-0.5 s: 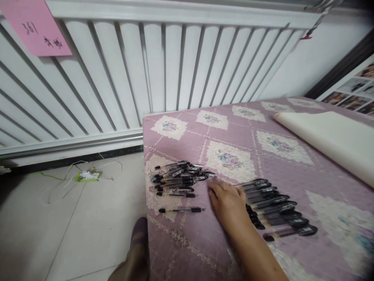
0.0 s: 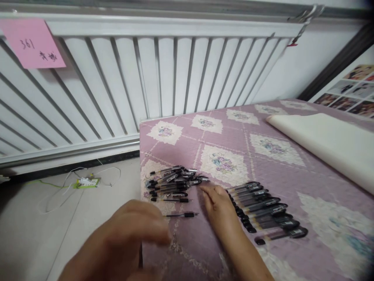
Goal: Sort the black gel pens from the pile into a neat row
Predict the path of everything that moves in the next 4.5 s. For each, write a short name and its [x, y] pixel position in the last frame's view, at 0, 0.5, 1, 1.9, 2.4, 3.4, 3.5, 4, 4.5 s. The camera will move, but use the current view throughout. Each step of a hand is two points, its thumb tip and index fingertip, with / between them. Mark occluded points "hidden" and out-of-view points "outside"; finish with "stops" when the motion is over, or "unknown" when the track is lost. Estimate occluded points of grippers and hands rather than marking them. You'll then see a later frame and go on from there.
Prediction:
black gel pen with clear barrel: [177, 215] [176, 217] [177, 216] [180, 212] [181, 212] [174, 214] [174, 214] [177, 213] [184, 210]
small silver pen tip cone: hidden [205, 192] [202, 198] [197, 205] [197, 205] hidden hidden hidden [204, 206]
right hand: [205, 191]/[199, 187] [204, 193]/[200, 188] [203, 198]/[202, 200] [197, 205]/[194, 202] [197, 205]/[194, 203] [194, 210]/[191, 211] [194, 209]/[192, 212] [198, 209]/[194, 211] [199, 207]/[194, 206]

